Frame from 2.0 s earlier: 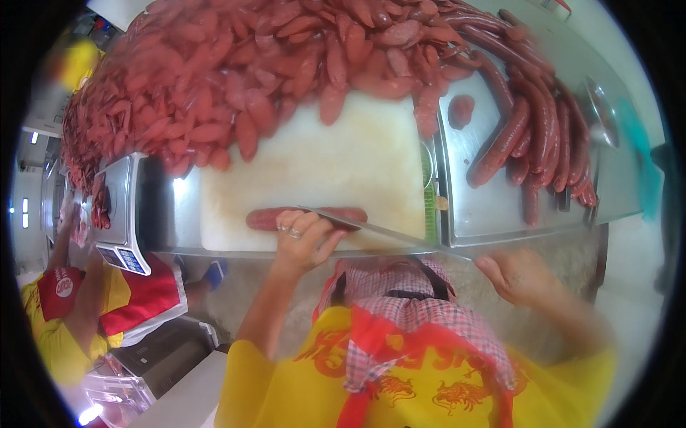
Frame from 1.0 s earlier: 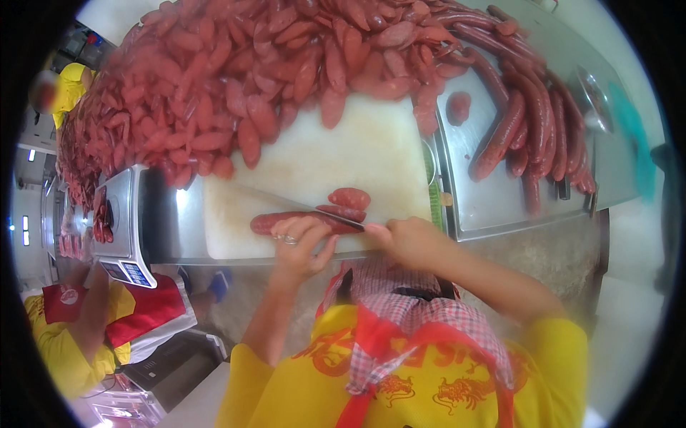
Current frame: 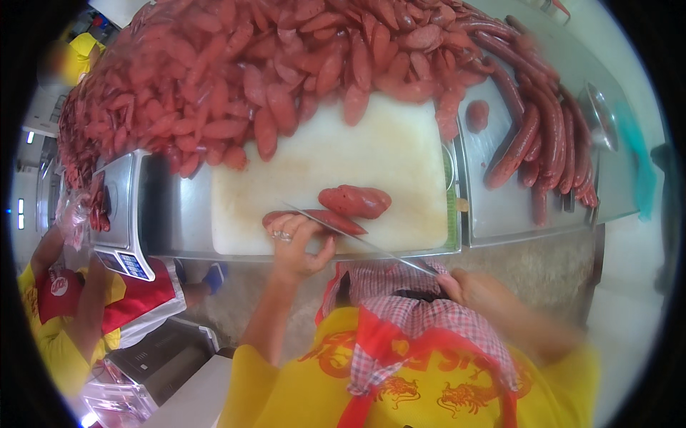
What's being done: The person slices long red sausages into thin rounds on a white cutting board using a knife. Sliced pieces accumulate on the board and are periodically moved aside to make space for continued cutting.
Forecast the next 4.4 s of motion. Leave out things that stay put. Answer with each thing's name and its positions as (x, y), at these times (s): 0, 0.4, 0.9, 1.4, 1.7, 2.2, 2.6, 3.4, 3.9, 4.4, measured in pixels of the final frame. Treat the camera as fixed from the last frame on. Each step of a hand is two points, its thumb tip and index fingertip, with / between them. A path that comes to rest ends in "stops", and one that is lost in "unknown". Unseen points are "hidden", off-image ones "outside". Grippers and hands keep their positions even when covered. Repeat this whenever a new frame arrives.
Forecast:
long kitchen knife: (370, 245) (337, 225) (286, 212) (346, 244) (296, 217) (308, 231) (367, 240) (430, 78) (569, 171) (586, 177)
long red sausage: (311, 219) (308, 217) (307, 218) (312, 218) (312, 213) (316, 215) (325, 205) (347, 2) hidden hidden
long red sausage: (517, 148) (517, 148) (517, 148) (517, 148) (517, 148) (517, 148) (517, 148) (517, 148) (520, 128) (511, 94)
left hand: (326, 236)/(320, 228) (318, 237)/(313, 229) (315, 238)/(309, 232) (304, 236)/(297, 229) (298, 234)/(291, 228) (294, 234)/(286, 227) (286, 224)/(269, 214) (368, 15)/outside (540, 118)/(522, 101) (511, 110)/(510, 104)
right hand: (432, 273)/(444, 279) (396, 254)/(412, 259) (344, 235)/(368, 247) (408, 271)/(424, 276) (345, 246)/(366, 247) (357, 259)/(377, 254) (426, 245)/(439, 268) (471, 108)/(463, 168) (573, 209)/(542, 231) (577, 240)/(540, 250)

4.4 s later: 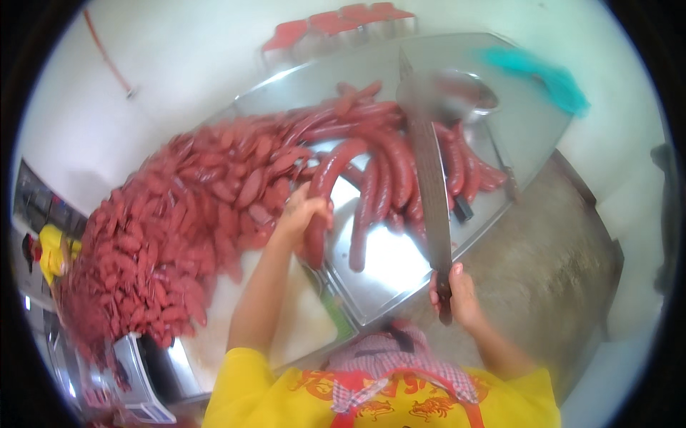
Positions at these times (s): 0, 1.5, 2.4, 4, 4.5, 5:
long kitchen knife: (432, 193) (305, 279) (307, 301) (313, 285) (304, 288) (334, 258)
long red sausage: (323, 187) (248, 337) (255, 341) (226, 341) (183, 377) (172, 365)
left hand: (327, 203)/(328, 195) (280, 335)/(258, 321) (291, 341)/(272, 325) (241, 349)/(227, 346) (178, 370)/(183, 372) (205, 276)/(195, 269)
right hand: (456, 257)/(430, 289) (355, 295)/(369, 322) (361, 311)/(380, 333) (367, 302)/(385, 324) (353, 305)/(371, 328) (388, 301)/(387, 326)

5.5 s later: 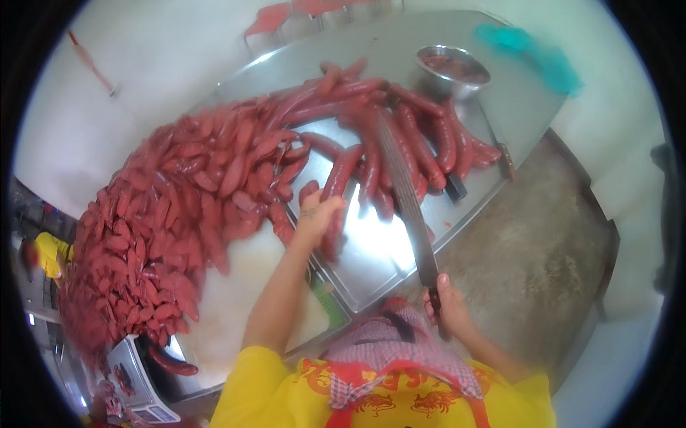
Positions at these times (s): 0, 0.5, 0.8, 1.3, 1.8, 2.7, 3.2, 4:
long kitchen knife: (413, 219) (313, 274) (301, 283) (296, 316) (264, 316) (283, 323) (251, 318) (253, 318)
long red sausage: (336, 198) (260, 320) (254, 325) (234, 333) (229, 333) (227, 336) stops
left hand: (346, 198)/(343, 202) (248, 336)/(242, 323) (289, 316)/(268, 302) (272, 328)/(256, 326) (265, 331)/(257, 328) (254, 337)/(251, 336) (254, 334)/(249, 332) (242, 340)/(223, 333)
right hand: (442, 272)/(425, 301) (370, 290)/(384, 316) (358, 294)/(378, 310) (349, 312)/(373, 310) (304, 316)/(328, 314) (317, 328)/(335, 324) (293, 326)/(315, 323) (285, 318)/(316, 321)

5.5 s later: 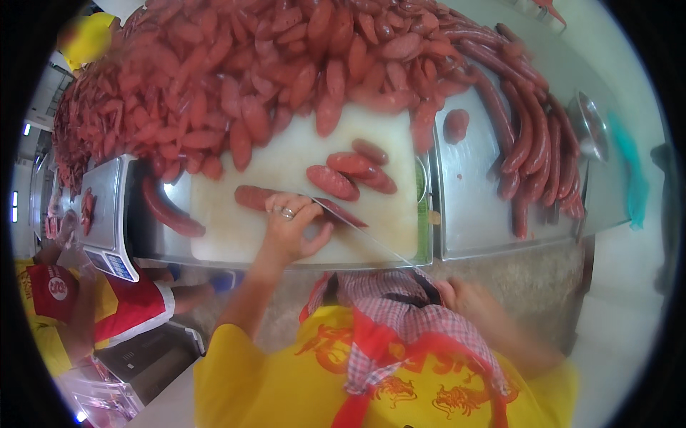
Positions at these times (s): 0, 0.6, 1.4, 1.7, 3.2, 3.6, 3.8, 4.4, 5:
long kitchen knife: (381, 244) (374, 244) (330, 221) (315, 211) (328, 237) (269, 197) (314, 234) (324, 223) (422, 207)
long red sausage: (298, 204) (293, 200) (296, 200) (295, 200) (300, 197) (299, 193) (302, 193) (299, 188) (351, 170)
left hand: (324, 224)/(320, 214) (310, 219)/(304, 209) (297, 216)/(291, 210) (283, 214)/(277, 205) (264, 211)/(256, 202) (259, 209)/(251, 202) (257, 209)/(248, 203) (250, 196)/(237, 186) (373, 187)/(326, 162)
right hand: (433, 282)/(445, 289) (431, 286)/(442, 293) (377, 254)/(395, 263) (379, 259)/(392, 261) (394, 282)/(409, 285) (321, 230)/(343, 239) (374, 271)/(393, 276) (379, 249)/(400, 264) (458, 240)/(452, 280)

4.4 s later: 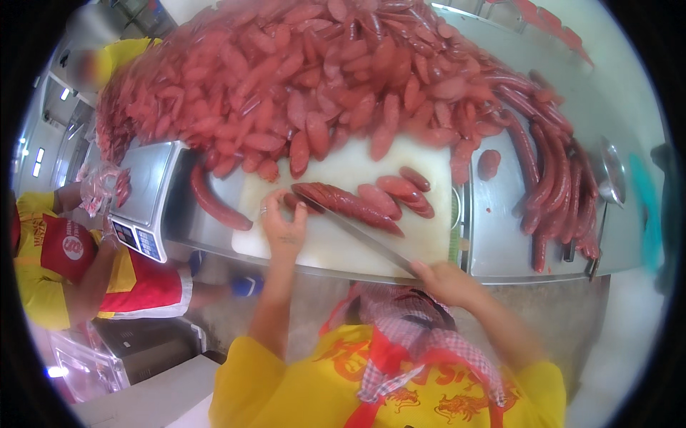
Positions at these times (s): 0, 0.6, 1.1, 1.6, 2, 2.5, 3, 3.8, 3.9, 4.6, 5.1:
long kitchen knife: (364, 238) (453, 235) (523, 177) (541, 201) (564, 222) (581, 233) (578, 232) (550, 197) (535, 186) (469, 195) (422, 238)
long red sausage: (343, 204) (392, 195) (472, 122) (480, 148) (485, 134) hidden hidden hidden hidden hidden hidden
long red sausage: hidden hidden hidden hidden hidden (515, 81) (506, 72) (344, 153) (298, 179) (336, 211) (346, 217)
left hand: (300, 203)/(289, 191) (412, 211)/(375, 183) (483, 114)/(463, 87) (443, 245)/(460, 224) (476, 153)/(489, 134) (509, 87)/(504, 83) (499, 78)/(498, 73) (312, 114)/(339, 116) (269, 151)/(289, 148) (372, 223)/(353, 198) (376, 234)/(367, 217)
right hand: (413, 266)/(427, 285) (482, 268)/(473, 305) (538, 216)/(515, 251) (550, 245)/(520, 273) (565, 265)/(533, 284) (575, 278)/(545, 287) (574, 276)/(542, 288) (552, 257)/(523, 280) (543, 245)/(515, 272) (496, 250)/(473, 285) (476, 286)/(474, 300)

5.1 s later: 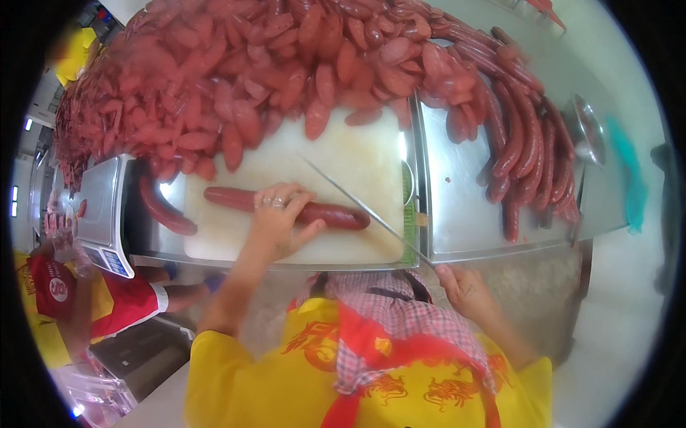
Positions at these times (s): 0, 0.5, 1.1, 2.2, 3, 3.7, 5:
long kitchen knife: (375, 217) (406, 239) (401, 256) (327, 210) (361, 242) (350, 247) (321, 249)
long red sausage: (287, 207) (287, 203) (281, 202) (266, 200) (254, 199) (254, 198) (241, 202)
left hand: (322, 220)/(309, 204) (340, 224)/(336, 218) (334, 225)/(331, 216) (313, 222)/(309, 216) (294, 217)/(287, 210) (288, 219)/(282, 212) (255, 218)/(250, 211)
right hand: (440, 266)/(441, 279) (465, 272)/(474, 280) (458, 297)/(463, 306) (381, 253)/(392, 260) (409, 278)/(421, 285) (405, 291)/(417, 294) (372, 284)/(393, 293)

